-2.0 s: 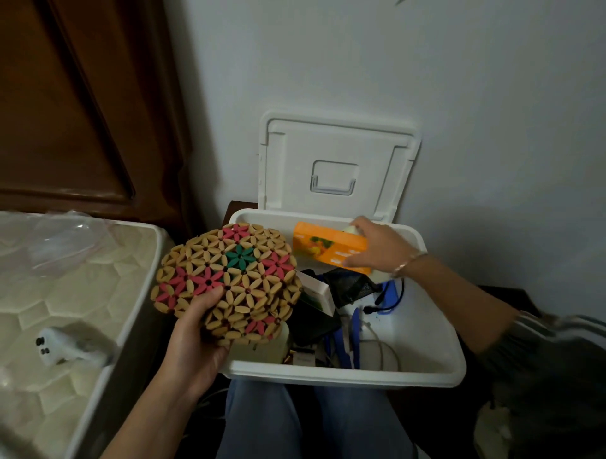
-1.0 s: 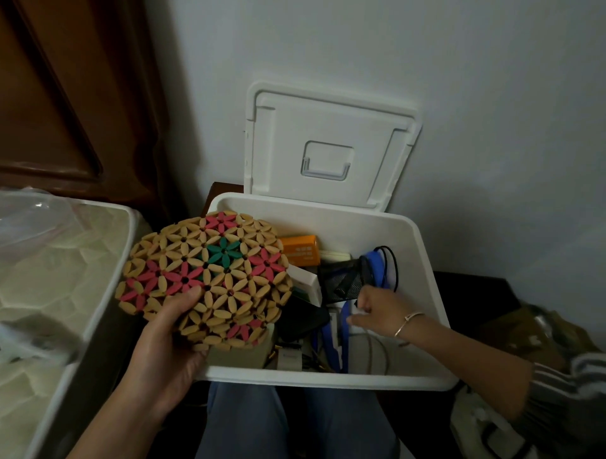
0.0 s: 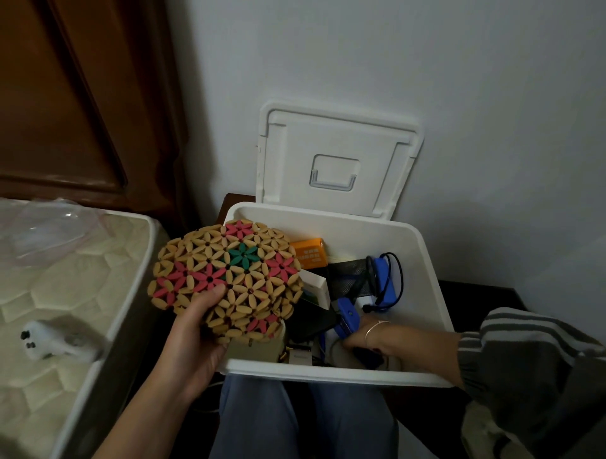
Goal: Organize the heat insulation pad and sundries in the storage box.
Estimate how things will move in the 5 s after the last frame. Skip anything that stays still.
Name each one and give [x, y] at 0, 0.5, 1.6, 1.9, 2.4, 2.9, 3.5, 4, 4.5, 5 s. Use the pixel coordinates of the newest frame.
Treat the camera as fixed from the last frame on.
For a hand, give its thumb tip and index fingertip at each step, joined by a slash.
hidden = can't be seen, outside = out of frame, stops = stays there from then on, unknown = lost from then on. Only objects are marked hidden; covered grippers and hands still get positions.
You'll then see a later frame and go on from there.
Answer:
stack of flower-patterned wooden heat pads: [227, 279] [229, 282] [227, 282] [228, 282] [227, 279] [227, 278] [217, 272] [208, 308] [267, 350] [319, 325]
blue stapler: [345, 319] [412, 273] [324, 247] [326, 263] [326, 262] [363, 280] stops
white charger with cable: [379, 313] [380, 290] [356, 218] [341, 228] [336, 235] [377, 255] stops
white plastic storage box: [333, 298] [333, 298] [333, 298] [333, 298] [333, 298] [334, 304] [332, 293] [318, 246] [315, 240] [315, 240]
left hand: [225, 290]/[233, 274] [228, 291]/[237, 275] [224, 293]/[229, 277] [225, 292]/[231, 277] [225, 291]/[232, 275] [224, 290]/[230, 272] [213, 288]/[222, 263] [204, 326]/[216, 300] [264, 373]/[258, 324] [303, 343]/[304, 305]
right hand: [343, 347]/[354, 333] [403, 291]/[401, 283] [337, 250]/[336, 245] [337, 261]/[337, 249] [348, 261]/[342, 235] [371, 392]/[357, 355] [370, 339]/[359, 331] [353, 277]/[345, 275] [356, 276]/[356, 258] [336, 337]/[337, 306]

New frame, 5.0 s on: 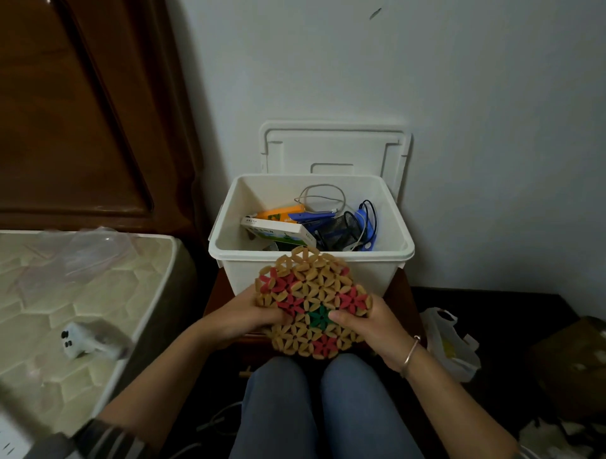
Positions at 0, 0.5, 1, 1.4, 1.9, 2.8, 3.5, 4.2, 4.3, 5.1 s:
stack of flower-patterned wooden heat pads: [312, 303] [314, 292] [318, 289] [323, 288] [325, 287] [321, 298] [329, 293] [335, 290] stops
left hand: [295, 317]/[298, 286] [298, 302]/[295, 276] [312, 288]/[288, 272] [302, 265]/[284, 277] [313, 266]/[291, 268] [312, 309]/[286, 288] [319, 304]/[307, 284] [338, 300]/[315, 278] [333, 289]/[318, 278] [340, 303]/[319, 272]
right hand: [329, 314]/[331, 288] [324, 301]/[340, 276] [324, 302]/[349, 276] [324, 304]/[350, 275] [323, 301]/[353, 274] [325, 309]/[342, 283] [329, 308]/[353, 275] [345, 277]/[359, 274] [346, 278]/[358, 274] [348, 273]/[355, 274]

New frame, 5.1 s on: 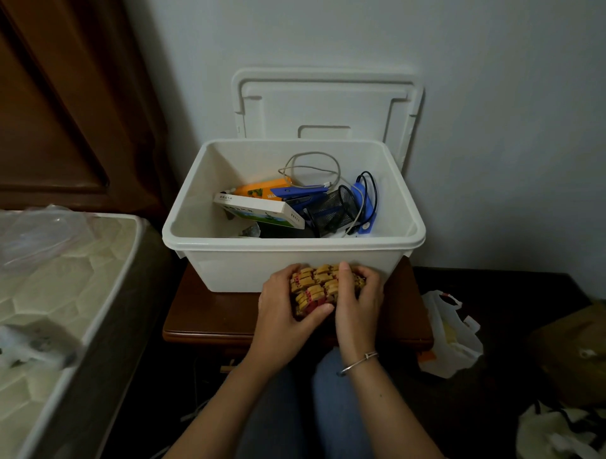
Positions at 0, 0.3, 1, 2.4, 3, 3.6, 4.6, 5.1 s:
stack of flower-patterned wooden heat pads: [324, 289] [323, 289] [311, 298] [323, 291] [317, 289] [310, 291] [313, 293] [313, 294]
left hand: [332, 304]/[306, 263] [326, 311]/[309, 278] [300, 306]/[295, 274] [317, 313]/[304, 282] [311, 304]/[284, 267] [316, 310]/[284, 258] [315, 308]/[285, 269] [308, 301]/[289, 285]
right hand: [342, 264]/[350, 265] [343, 264]/[350, 265] [334, 320]/[339, 277] [333, 305]/[343, 268] [320, 305]/[344, 269] [311, 286]/[322, 269] [311, 302]/[335, 269] [313, 307]/[329, 278]

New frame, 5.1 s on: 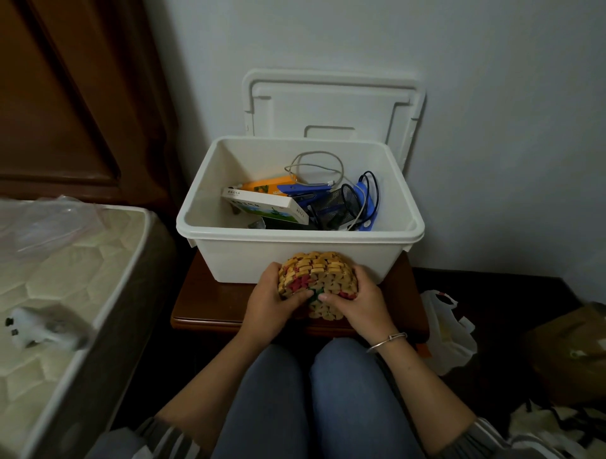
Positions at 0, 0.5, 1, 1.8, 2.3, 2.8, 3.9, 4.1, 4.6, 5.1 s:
stack of flower-patterned wooden heat pads: [317, 284] [357, 308] [459, 298] [404, 217] [417, 205] [418, 202] [417, 203] [417, 204] [414, 206] [403, 213]
white plastic storage box: [301, 209] [301, 209] [300, 211] [292, 253] [297, 256] stops
black comb: hidden hidden hidden hidden hidden [322, 344] [318, 341] [309, 338] [292, 321] [290, 292]
left hand: [313, 290]/[294, 275] [342, 287]/[327, 272] [323, 236]/[305, 236] [320, 318]/[299, 315] [336, 293]/[349, 294] [308, 330]/[321, 316] [334, 328]/[334, 332] [330, 330]/[327, 337] [321, 326]/[321, 331] [283, 297]/[289, 300]
right hand: [317, 296]/[333, 269] [369, 311]/[368, 273] [479, 306]/[458, 268] [410, 220]/[418, 197] [420, 210]/[447, 192] [420, 212]/[450, 192] [424, 211]/[448, 194] [424, 211]/[450, 193] [419, 213]/[446, 194] [408, 218]/[418, 196]

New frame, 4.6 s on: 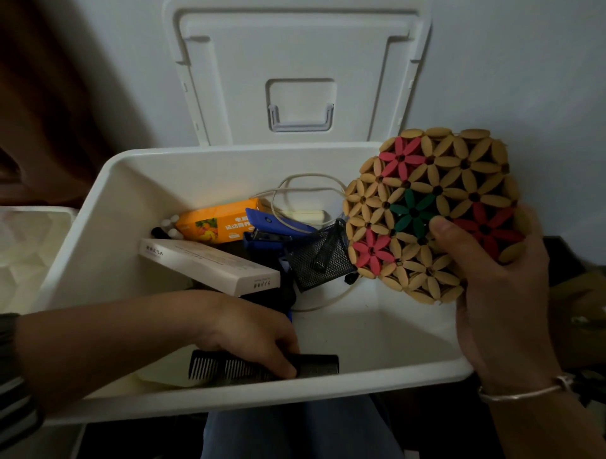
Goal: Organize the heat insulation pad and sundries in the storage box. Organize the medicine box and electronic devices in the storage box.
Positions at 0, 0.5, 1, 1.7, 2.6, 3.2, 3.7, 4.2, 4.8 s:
stack of flower-patterned wooden heat pads: [433, 215] [414, 224] [356, 296] [345, 306] [336, 309] [335, 315] stops
orange carton: [222, 221] [222, 221] [222, 221] [222, 221] [222, 221] [228, 220] [233, 219] [238, 206] [171, 214]
white and green medicine box: [210, 266] [210, 266] [210, 266] [210, 266] [229, 272] [251, 226] [376, 165] [369, 167] [291, 213]
black comb: [264, 365] [258, 326] [230, 332] [226, 335] [181, 359] stops
left hand: [302, 371]/[303, 375] [250, 334]/[256, 339] [224, 320]/[231, 316] [213, 323]/[227, 322] [198, 305]/[203, 253] [207, 212]/[226, 206] [212, 227]/[223, 195] [230, 211]/[222, 193] [150, 185]/[191, 200]
right hand: [439, 221]/[482, 190] [422, 231]/[432, 187] [352, 286]/[340, 268] [346, 311]/[355, 288] [362, 309]/[351, 239] [279, 244]/[282, 209] [381, 179]/[396, 158] [374, 179]/[392, 157] [313, 196]/[304, 196]

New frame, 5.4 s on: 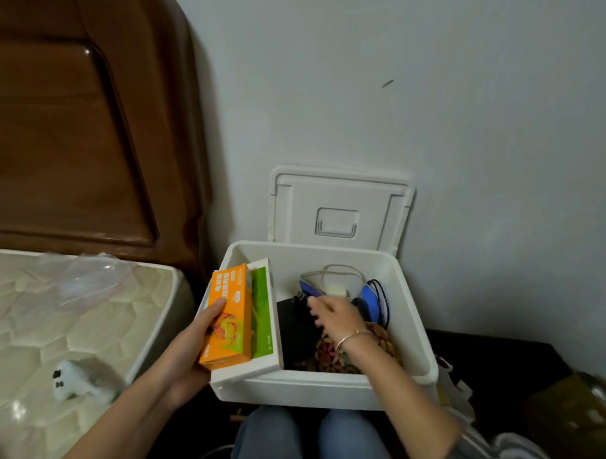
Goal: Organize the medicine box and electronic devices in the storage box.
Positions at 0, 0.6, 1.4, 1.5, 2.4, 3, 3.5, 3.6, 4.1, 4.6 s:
orange carton: [228, 316] [202, 316] [207, 313] [211, 311] [287, 347] [315, 373] [301, 371] [286, 360] [214, 259] [223, 260]
white and green medicine box: [260, 320] [240, 308] [246, 306] [249, 305] [311, 408] [319, 446] [310, 453] [301, 438] [226, 316] [245, 314]
black flat pouch: [296, 330] [288, 327] [302, 289] [319, 264] [330, 344] [313, 386] [295, 391] [285, 381] [219, 268] [227, 263]
small white box: hidden hidden [295, 328] [295, 328] hidden hidden hidden hidden [281, 324] [304, 328]
left hand: [228, 303]/[249, 314] [195, 306]/[226, 306] [199, 300]/[229, 302] [205, 298]/[233, 299] [284, 331]/[298, 327] [314, 368]/[297, 340] [309, 376]/[301, 349] [291, 363]/[300, 352] [216, 255]/[221, 252] [222, 261]/[222, 255]
right hand: [309, 298]/[304, 314] [279, 331]/[305, 315] [313, 281]/[323, 279] [333, 266]/[341, 274] [332, 364]/[343, 322] [338, 372]/[328, 329] [309, 378]/[302, 339] [309, 367]/[295, 325] [265, 329]/[261, 315] [252, 387]/[254, 331]

